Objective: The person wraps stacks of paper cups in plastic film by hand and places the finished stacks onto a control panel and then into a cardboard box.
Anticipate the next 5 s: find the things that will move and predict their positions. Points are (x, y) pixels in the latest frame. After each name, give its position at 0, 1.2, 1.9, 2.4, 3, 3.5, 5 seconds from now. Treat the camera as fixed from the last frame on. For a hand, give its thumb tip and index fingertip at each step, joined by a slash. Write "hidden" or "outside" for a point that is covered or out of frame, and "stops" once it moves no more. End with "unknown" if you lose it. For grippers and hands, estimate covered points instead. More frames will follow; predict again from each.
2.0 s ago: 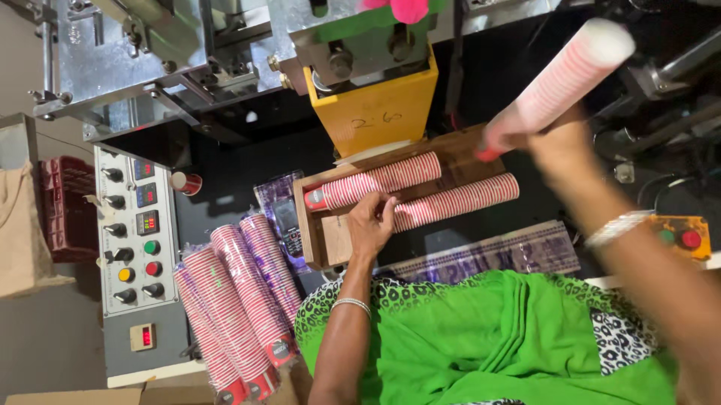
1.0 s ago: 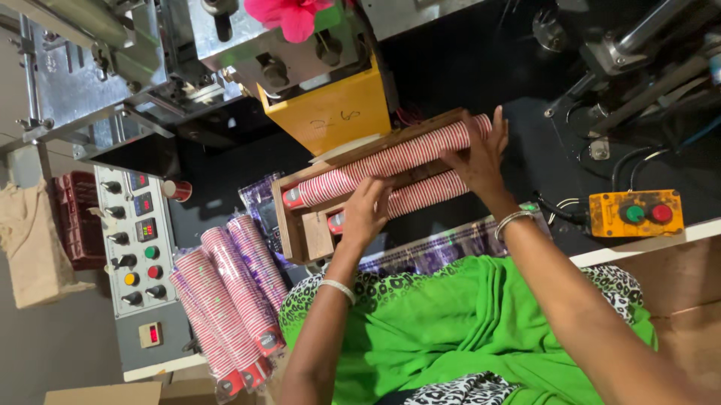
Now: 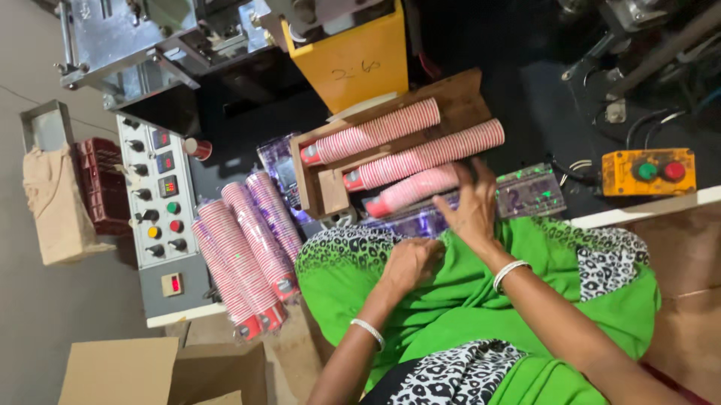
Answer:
red striped paper cup stack: (370, 132) (370, 132) (370, 132) (370, 132) (370, 132) (399, 154) (485, 287)
red striped paper cup stack: (415, 189) (379, 221) stops
clear purple-printed plastic sleeve: hidden (494, 213) (469, 225) (462, 228) (388, 194) (362, 189) (448, 145)
left hand: (433, 264)/(434, 255) (490, 220)/(475, 189) (462, 218)/(462, 211) (449, 215)/(450, 212) (342, 161)/(342, 167) (330, 156)/(332, 160) (484, 265)/(478, 261)
right hand: (436, 206)/(457, 168) (508, 231)/(514, 230) (473, 229)/(482, 228) (478, 210)/(475, 204) (446, 179)/(445, 172) (442, 168)/(432, 160) (503, 233)/(496, 227)

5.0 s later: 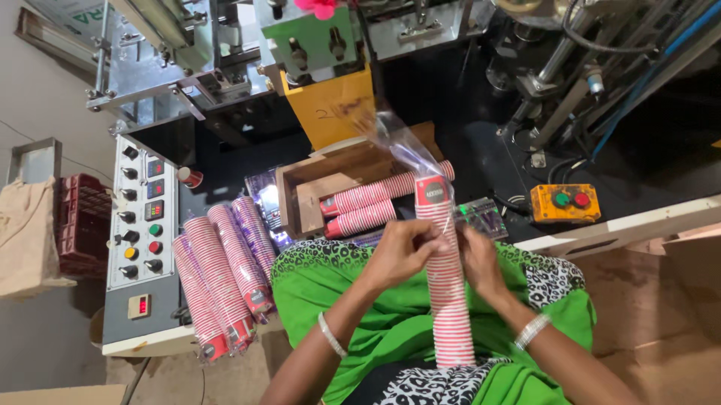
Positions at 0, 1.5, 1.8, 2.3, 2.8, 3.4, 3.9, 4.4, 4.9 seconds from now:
red striped paper cup stack: (444, 270) (445, 283) (446, 246) (527, 279) (612, 85) (435, 256) (428, 249) (432, 272) (399, 299)
clear purple-printed plastic sleeve: (411, 158) (453, 262) (466, 228) (532, 265) (606, 89) (440, 248) (429, 239) (431, 264) (403, 298)
left hand: (441, 248)/(436, 247) (406, 185)/(411, 177) (408, 181)/(421, 179) (468, 283)/(464, 266) (436, 177)/(444, 204) (461, 238)/(459, 237) (426, 223)/(411, 217) (425, 227)/(425, 201) (382, 274)/(385, 269)
right hand: (461, 236)/(455, 234) (495, 211)/(490, 213) (534, 214)/(517, 181) (518, 237)/(521, 212) (523, 176)/(514, 163) (467, 214)/(460, 199) (444, 238)/(444, 227) (432, 261)/(446, 225) (445, 283)/(451, 291)

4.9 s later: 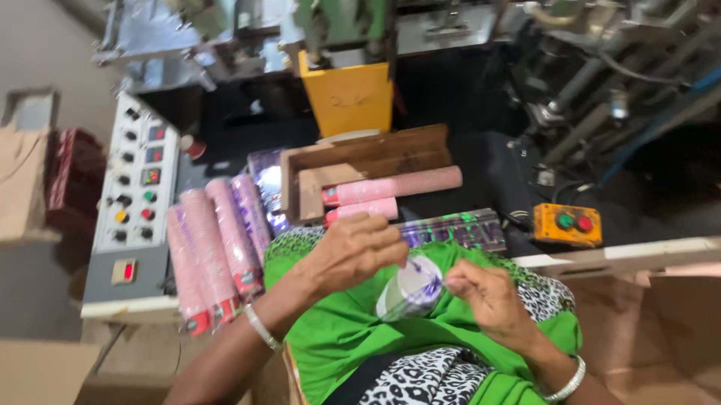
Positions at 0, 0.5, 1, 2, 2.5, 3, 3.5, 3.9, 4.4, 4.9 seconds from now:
red striped paper cup stack: (408, 289) (345, 207) (203, 250) (186, 265) stops
red striped paper cup stack: (363, 211) (363, 211) (363, 211) (363, 211) (363, 211) (363, 211) (363, 211) (391, 185) (373, 190) (373, 190)
red striped paper cup stack: (392, 186) (392, 186) (392, 186) (397, 131) (368, 141) (362, 142) (361, 147) (359, 158) stops
clear purple-printed plastic sleeve: (411, 289) (345, 207) (203, 250) (186, 265) stops
small bunch of red paper cups: hidden hidden hidden hidden (427, 121) (471, 134) (451, 127) (426, 190) (411, 184) (411, 184)
left hand: (392, 262)/(395, 258) (341, 258)/(322, 221) (223, 260)/(179, 252) (339, 164)/(327, 137) (398, 155)/(415, 126) (394, 158)/(409, 132) (397, 161)/(418, 129) (355, 203)/(361, 188) (403, 246)/(411, 233) (425, 250)/(435, 230)
right hand: (452, 279)/(456, 288) (476, 191)/(460, 193) (471, 234)/(468, 232) (470, 158)/(493, 146) (438, 144)/(448, 131) (470, 150)/(474, 151) (453, 140)/(462, 143) (425, 197)/(431, 197) (424, 208)/(442, 185) (498, 237)/(497, 235)

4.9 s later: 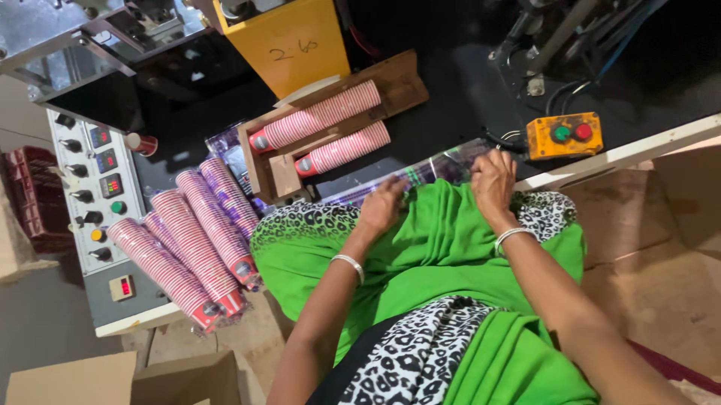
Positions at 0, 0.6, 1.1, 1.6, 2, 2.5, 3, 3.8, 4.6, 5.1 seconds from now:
red striped paper cup stack: (315, 116) (315, 116) (315, 116) (315, 116) (315, 116) (315, 116) (333, 116) (416, 221) (441, 237) (429, 225)
clear purple-printed plastic sleeve: (434, 171) (437, 174) (418, 202) (411, 195) (397, 186) (357, 169) (326, 168) (348, 193) (439, 116) (425, 140)
left hand: (403, 204)/(410, 180) (423, 180)/(413, 169) (410, 190)/(408, 187) (403, 174)/(402, 171) (391, 164)/(386, 161) (301, 146)/(302, 150) (277, 135)/(274, 141) (339, 139)/(344, 139) (451, 210)/(449, 201) (430, 300)/(434, 298)
right hand: (477, 173)/(475, 171) (435, 186)/(454, 188) (424, 194)/(421, 183) (418, 165)/(420, 160) (403, 167)/(400, 159) (397, 162)/(398, 165) (374, 125)/(384, 96) (402, 169)/(371, 174) (441, 175)/(434, 156) (465, 258)/(460, 260)

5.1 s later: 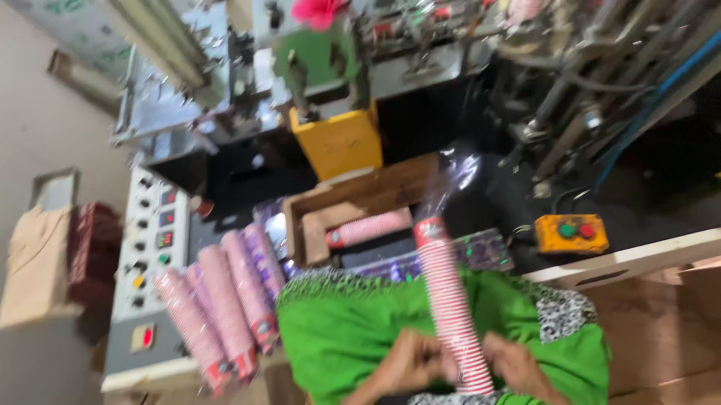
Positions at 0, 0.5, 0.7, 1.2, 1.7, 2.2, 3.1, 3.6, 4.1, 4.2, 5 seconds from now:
red striped paper cup stack: (452, 306) (489, 299) (467, 252) (559, 376) (522, 279) (651, 349) (538, 301) (531, 320) (516, 322) (522, 324) (511, 322)
clear purple-printed plastic sleeve: (448, 225) (521, 282) (534, 278) hidden (642, 305) hidden (582, 309) (684, 326) (607, 314) (609, 317) (571, 314)
left hand: (453, 369)/(457, 369) (469, 276)/(462, 276) (501, 299)/(502, 290) (420, 271)/(434, 229) (409, 212)/(422, 220) (440, 269)/(456, 232) (393, 206)/(411, 234) (454, 301)/(463, 278) (436, 280)/(440, 276) (436, 288)/(439, 281) (429, 279)/(425, 266)
right hand: (489, 347)/(484, 350) (500, 321)/(488, 308) (481, 308)/(468, 280) (502, 290)/(505, 293) (550, 251)/(527, 212) (516, 280)/(532, 269) (473, 223)/(481, 214) (494, 291)/(491, 282) (461, 275)/(454, 265) (467, 271)/(464, 262) (441, 291)/(442, 274)

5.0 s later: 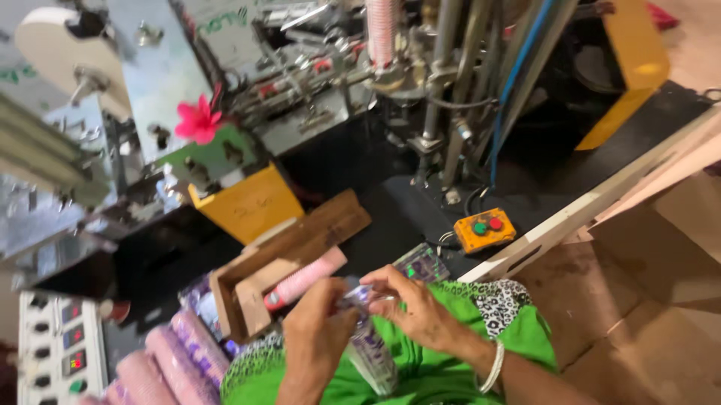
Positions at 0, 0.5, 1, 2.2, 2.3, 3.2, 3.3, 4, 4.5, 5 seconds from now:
red striped paper cup stack: (304, 279) (304, 279) (304, 279) (271, 245) (267, 247) (247, 260) (248, 259) (253, 252) (258, 245) (265, 246)
red striped paper cup stack: (370, 347) (341, 359) (198, 320) outside stops
clear purple-printed plastic sleeve: (367, 340) (341, 354) (198, 320) outside stops
red striped paper cup stack: (381, 32) (381, 32) (381, 32) (381, 32) (381, 32) (381, 10) (381, 7) (351, 81) (357, 200) (350, 211)
left hand: (355, 306)/(346, 295) (328, 329)/(328, 324) (260, 370)/(210, 349) (267, 284)/(248, 257) (265, 284)/(241, 258) (278, 286)/(259, 261) (275, 281)/(258, 258) (279, 269)/(274, 258) (284, 269)/(284, 263) (291, 262)/(291, 259)
right hand: (369, 314)/(368, 296) (381, 320)/(383, 319) (340, 222)/(335, 227) (341, 239)/(349, 218) (332, 248)/(342, 223) unknown

